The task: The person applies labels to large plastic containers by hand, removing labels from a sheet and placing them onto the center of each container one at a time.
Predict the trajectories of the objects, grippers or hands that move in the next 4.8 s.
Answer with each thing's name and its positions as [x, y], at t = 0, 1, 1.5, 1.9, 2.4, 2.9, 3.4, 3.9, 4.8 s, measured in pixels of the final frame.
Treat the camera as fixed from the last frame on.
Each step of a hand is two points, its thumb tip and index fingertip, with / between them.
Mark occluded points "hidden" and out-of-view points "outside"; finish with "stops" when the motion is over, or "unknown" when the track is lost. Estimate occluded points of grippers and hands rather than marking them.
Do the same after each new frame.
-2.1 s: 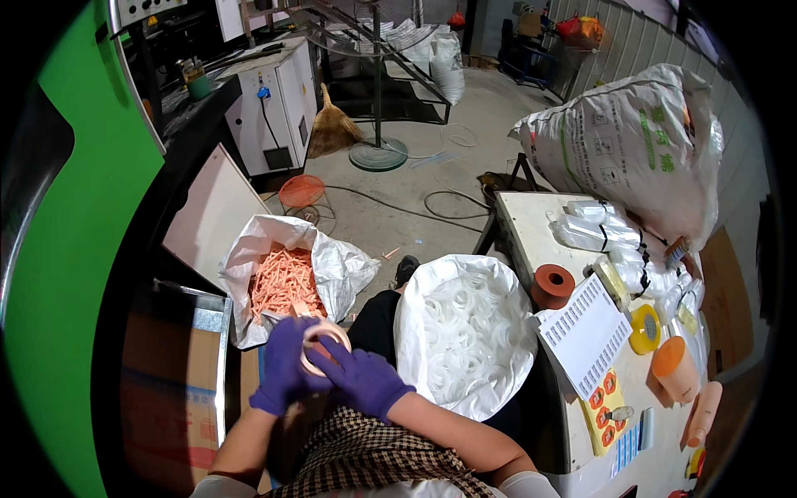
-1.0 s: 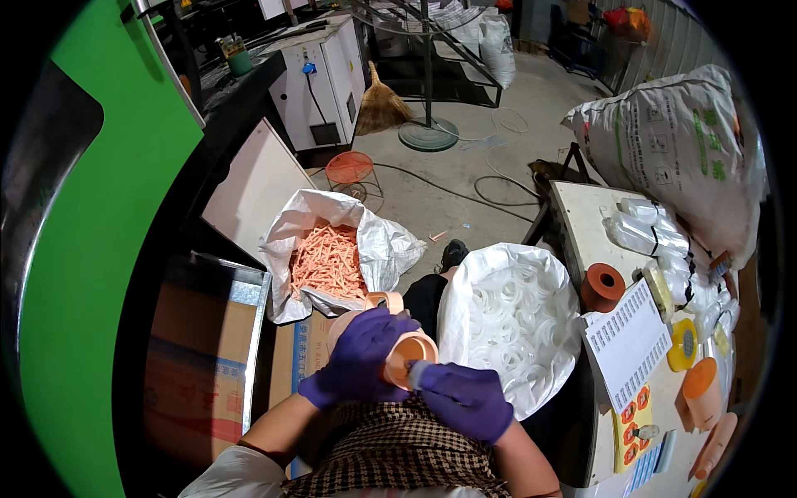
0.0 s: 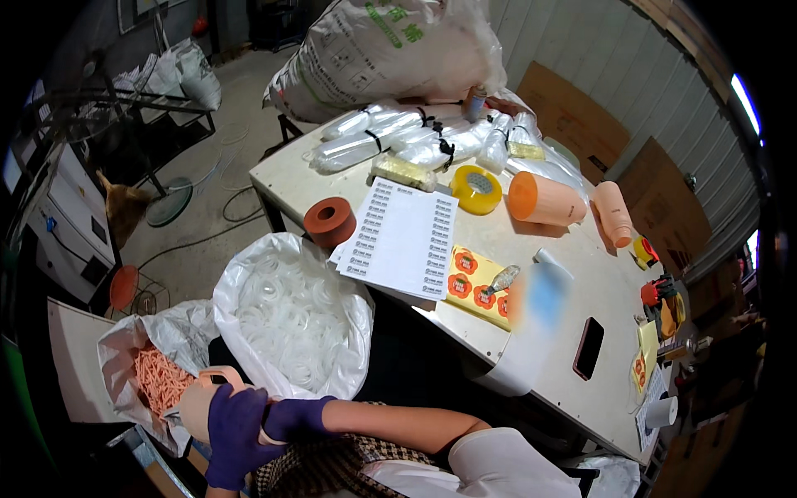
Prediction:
peach plastic jug with handle: [218, 406] [207, 427] [215, 406] [296, 351] [296, 356] [309, 361] [274, 365] [301, 371] [293, 354]
small blue label: hidden hidden hidden hidden hidden [301, 315] [292, 299] hidden hidden
left hand: [287, 439]/[263, 401] [266, 432]/[229, 393] [271, 436]/[239, 410] [307, 430]/[316, 419] [303, 416]/[319, 409] [320, 433]/[339, 423] [243, 411]/[227, 384] [263, 321]/[272, 311] [459, 334]/[463, 300]
right hand: [262, 432]/[258, 431] [255, 430]/[243, 420] [266, 440]/[255, 437] [538, 331]/[549, 316] [534, 331]/[539, 328] [301, 303]/[308, 303] [292, 305]/[297, 291] [470, 304]/[464, 283] [472, 284]/[473, 274]

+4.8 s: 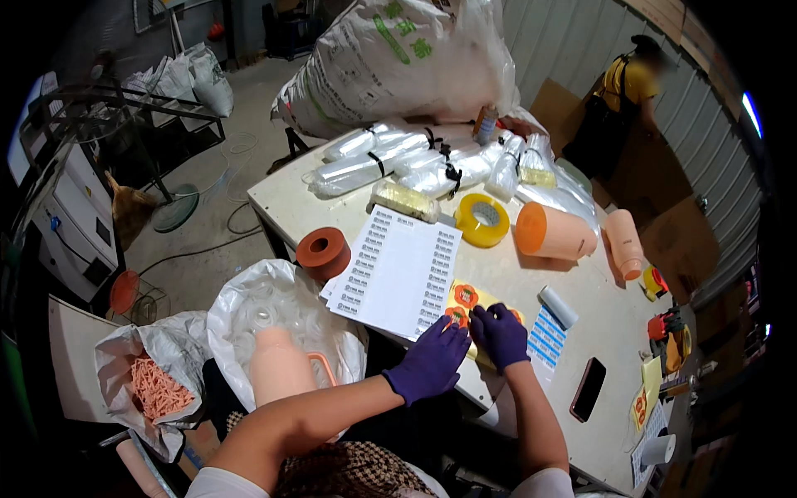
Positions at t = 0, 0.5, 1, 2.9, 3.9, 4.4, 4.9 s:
peach plastic jug with handle: [285, 377] [285, 377] [285, 377] [285, 377] [291, 413] [288, 415] [262, 380]
orange flower-shaped sticker: [466, 296] [514, 264] [288, 380] [297, 381] hidden hidden hidden
left hand: [456, 373]/[464, 338] [445, 392]/[456, 362] [215, 402]/[216, 383] [262, 313]/[260, 299] [296, 328]/[292, 331] [288, 403]/[277, 336] [247, 338]/[247, 334]
right hand: [474, 321]/[476, 311] [516, 295]/[519, 269] [321, 401]/[307, 386] [491, 328]/[495, 304] [325, 409]/[302, 393] [412, 340]/[401, 311] [345, 422]/[339, 400]

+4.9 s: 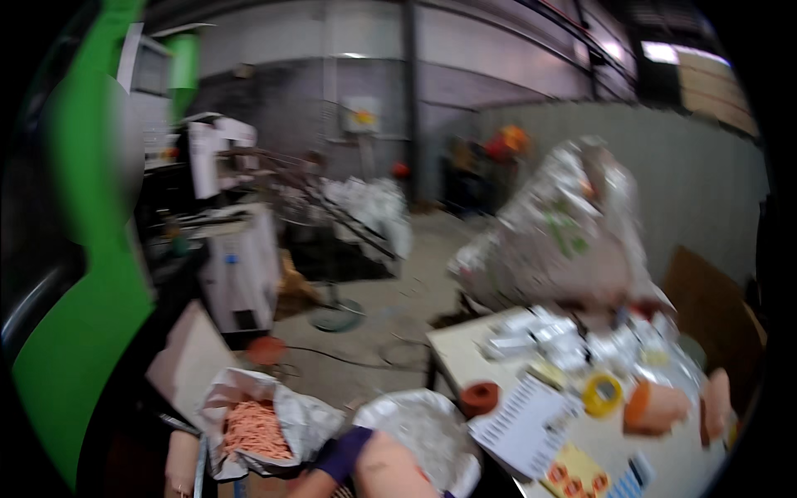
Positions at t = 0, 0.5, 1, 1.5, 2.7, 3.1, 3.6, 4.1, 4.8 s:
peach plastic jug with handle: [391, 472] [628, 348] [607, 366] stops
peach plastic jug with handle: [182, 462] [182, 462] [182, 462] [182, 462] [182, 462] [179, 465] [172, 459] [272, 491] [276, 490]
left hand: [390, 440]/[389, 437] [322, 459]/[325, 456] outside outside outside [181, 496]/[182, 496] [160, 471]/[165, 474] outside/[264, 494] outside/[269, 480]
right hand: outside [614, 383]/[625, 371] [540, 443]/[537, 434] [428, 494]/[414, 491] outside outside outside outside/[340, 489] outside

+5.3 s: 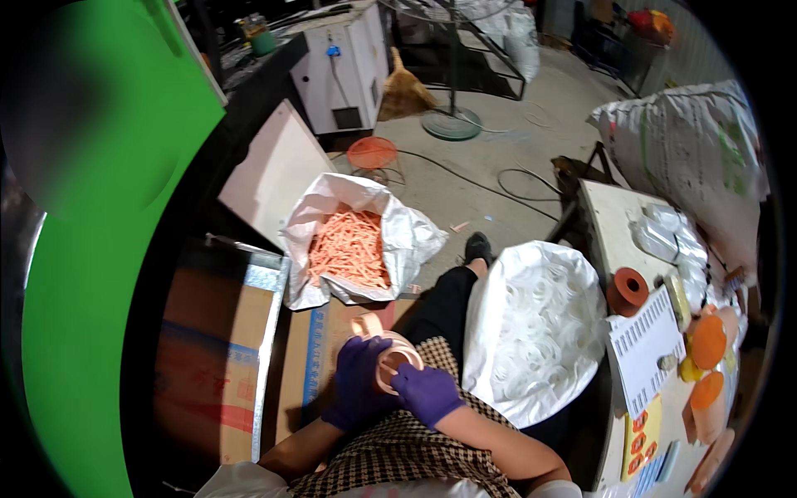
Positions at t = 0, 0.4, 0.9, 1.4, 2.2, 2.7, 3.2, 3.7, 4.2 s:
peach plastic jug with handle: [391, 359] [324, 266] [356, 333] [397, 353] [380, 337] [382, 340] [480, 327] [512, 356] [505, 358]
small trimming knife: hidden hidden [517, 343] [537, 357] hidden hidden hidden hidden hidden
left hand: [411, 385]/[390, 347] [347, 288]/[289, 237] [376, 353]/[344, 303] [414, 374]/[402, 335] [424, 387]/[421, 339] [433, 386]/[429, 343] [440, 403]/[455, 380] [457, 415]/[476, 415] [462, 380]/[483, 397]
right hand: [400, 390]/[392, 377] [422, 364]/[419, 337] [517, 350]/[520, 345] [537, 360]/[537, 345] [418, 377]/[411, 370] [401, 371]/[407, 359] [527, 423]/[531, 413] [632, 471]/[637, 471] [590, 390]/[595, 385]

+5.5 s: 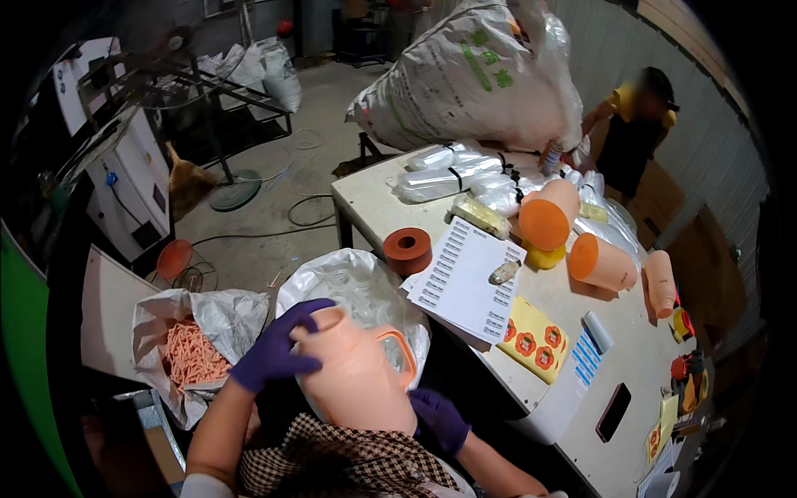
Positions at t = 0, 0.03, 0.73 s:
peach plastic jug with handle: [354, 375] [352, 373] [314, 323]
left hand: [321, 360]/[324, 325] [325, 345]/[330, 311] [264, 238]/[282, 245]
right hand: [410, 397]/[403, 393] [406, 404]/[398, 400] [456, 419]/[457, 414]

